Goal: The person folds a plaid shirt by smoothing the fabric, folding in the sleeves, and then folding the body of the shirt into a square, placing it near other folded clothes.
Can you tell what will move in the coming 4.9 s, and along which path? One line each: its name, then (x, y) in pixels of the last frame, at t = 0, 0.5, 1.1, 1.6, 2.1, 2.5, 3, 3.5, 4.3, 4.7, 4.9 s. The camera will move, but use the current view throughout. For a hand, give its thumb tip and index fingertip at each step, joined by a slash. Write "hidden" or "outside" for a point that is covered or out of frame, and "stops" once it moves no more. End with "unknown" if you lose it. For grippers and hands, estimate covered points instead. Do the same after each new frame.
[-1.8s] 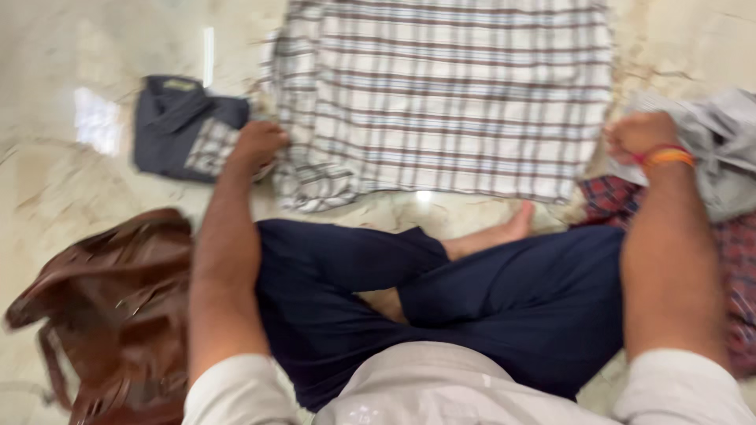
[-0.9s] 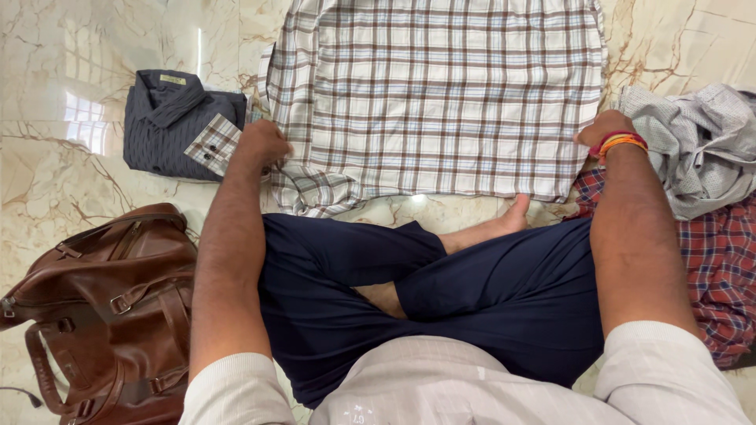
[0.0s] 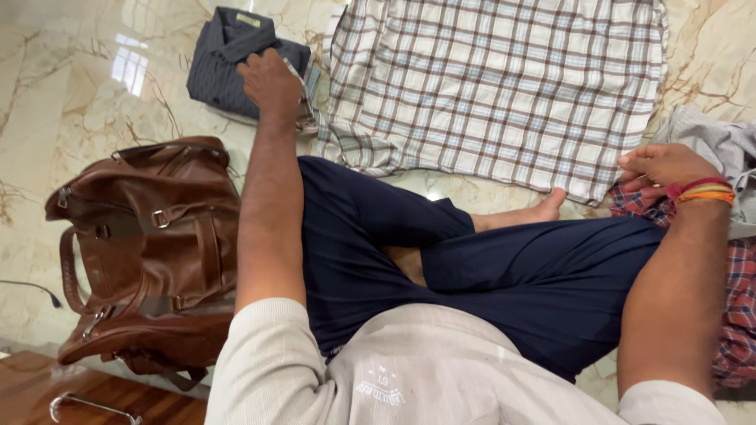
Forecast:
white plaid shirt: (490, 85) (490, 95) (501, 109) (508, 116) (513, 101) (517, 91) (521, 90) (523, 101) (505, 98) (484, 93) (497, 91)
left hand: (284, 70)/(275, 65) (277, 98)/(270, 96) (202, 143)/(205, 156) (174, 187)/(178, 179) (165, 199)/(172, 194) (140, 203)/(155, 205) (99, 252)/(126, 243) (165, 144)/(167, 137) unknown
right hand: (620, 160)/(622, 165) (604, 169)/(606, 176) (575, 197)/(571, 194) (563, 211)/(568, 195) (565, 197)/(566, 189) (572, 172)/(578, 177) (586, 194)/(579, 177) (610, 200)/(605, 191) (644, 151)/(651, 145) (655, 156)/(656, 163) (642, 165)/(644, 174)

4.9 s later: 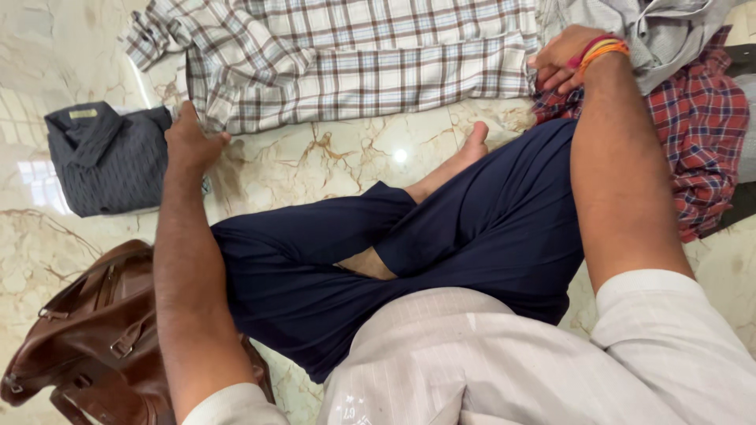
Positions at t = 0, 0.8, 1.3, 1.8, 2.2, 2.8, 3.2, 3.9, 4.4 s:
left hand: (228, 137)/(191, 105) (223, 163)/(211, 169) (234, 167)/(219, 167) stops
right hand: (529, 63)/(537, 68) (533, 64)/(540, 69) (513, 67)/(532, 54) (528, 64)/(536, 59) (516, 81)/(533, 81) (520, 43)/(517, 47) (531, 61)/(540, 67) (531, 64)/(531, 41) (534, 73)/(546, 64)

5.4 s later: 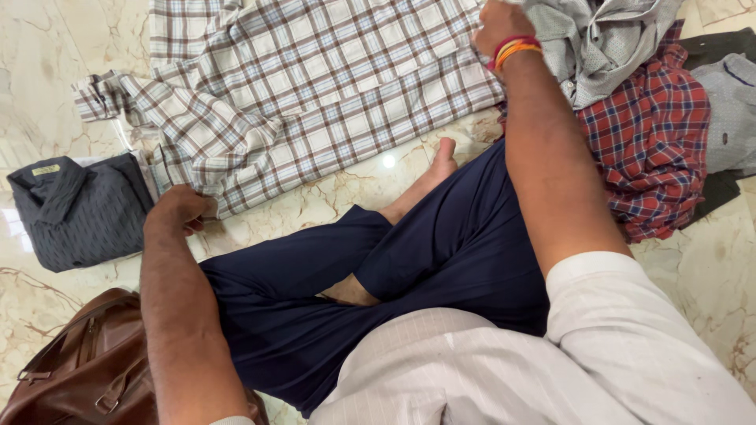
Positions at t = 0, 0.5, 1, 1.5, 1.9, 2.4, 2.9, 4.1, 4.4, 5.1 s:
white plaid shirt: (325, 90) (325, 94) (320, 94) (319, 96) (321, 98) (325, 97) (326, 100) (328, 97) (328, 98) (330, 105)
left hand: (212, 205)/(204, 215) (214, 202)/(206, 213) (213, 201)/(205, 210) (213, 203)/(205, 213) (212, 205)/(205, 216) (213, 205)/(206, 215) (216, 208)/(207, 217) (219, 211)/(205, 225) stops
right hand: (474, 37)/(484, 24) (500, 84)/(508, 87) (492, 85)/(494, 83) (503, 80)/(499, 75) (514, 68)/(521, 66) (494, 101)/(505, 97) (496, 85)/(499, 84) (478, 78)/(491, 64) (485, 79)/(493, 65) (478, 54)/(483, 50)

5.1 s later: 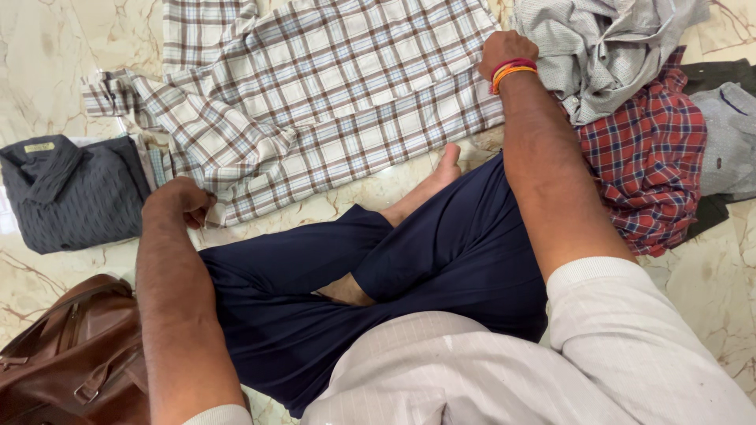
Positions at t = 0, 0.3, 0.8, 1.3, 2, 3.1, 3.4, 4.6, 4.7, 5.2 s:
white plaid shirt: (338, 102) (333, 85) (333, 85) (340, 81) (305, 84) (325, 82) (322, 81) (323, 77) (319, 78) (313, 79)
left hand: (213, 199)/(205, 217) (213, 191)/(199, 204) (190, 139)/(178, 133) (158, 90)/(116, 84) (86, 38)/(67, 28) (300, 146)/(292, 134) (295, 141)/(294, 112) (206, 162)/(209, 154) (231, 163)/(237, 156) (321, 198)/(326, 157)
right hand: (486, 58)/(491, 55) (468, 55)/(484, 41) (405, 115)/(405, 99) (413, 117)/(417, 102) (403, 112)/(411, 100) (318, 134)/(303, 125) (312, 159)/(296, 123) (382, 66)/(363, 56) (388, 64)/(354, 47) (322, 7)/outside

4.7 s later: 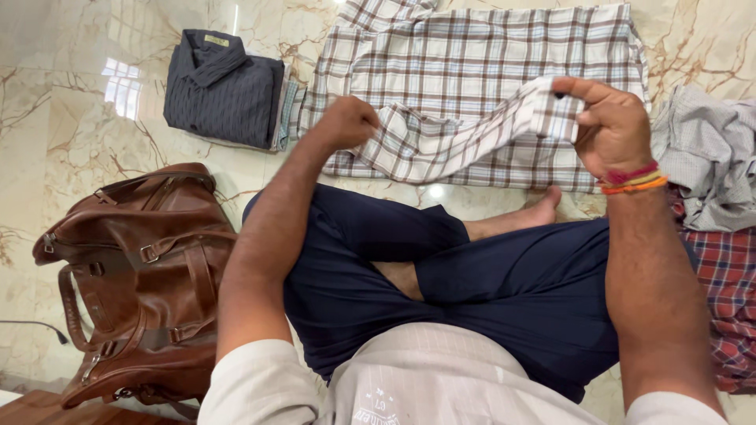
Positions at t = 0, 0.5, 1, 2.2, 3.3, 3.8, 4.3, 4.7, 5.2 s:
left hand: (369, 130)/(376, 126) (422, 197)/(445, 164) (413, 188)/(400, 176) (359, 155)/(362, 148) (398, 160)/(390, 141) (381, 146)/(370, 135) (383, 138)/(380, 129) (394, 136)/(380, 119) (371, 131)/(365, 125)
right hand: (580, 115)/(559, 86) (568, 42)/(577, 22) (586, 98)/(573, 88) (419, 89)/(424, 97) (561, 175)/(568, 155) (583, 139)/(593, 136) (580, 170)/(585, 160) (589, 121)/(586, 108) (596, 133)/(604, 132)

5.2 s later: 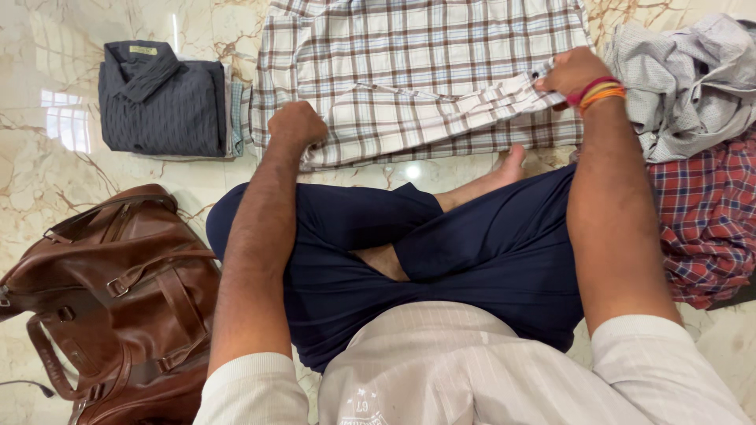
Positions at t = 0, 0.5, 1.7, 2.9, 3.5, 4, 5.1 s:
white plaid shirt: (423, 76) (418, 85) (425, 78) (440, 69) (435, 65) (442, 67) (453, 73)
left hand: (313, 127)/(306, 121) (328, 122)/(326, 122) (311, 145)/(308, 140) (279, 88)/(285, 85) (299, 117)/(301, 95) (303, 94)/(296, 53) (315, 107)/(284, 41)
right hand: (538, 85)/(546, 83) (530, 92)/(529, 81) (536, 108)/(552, 110) (538, 111)/(549, 115) (535, 112)/(552, 116) (536, 117)/(557, 124) (537, 66)/(592, 30)

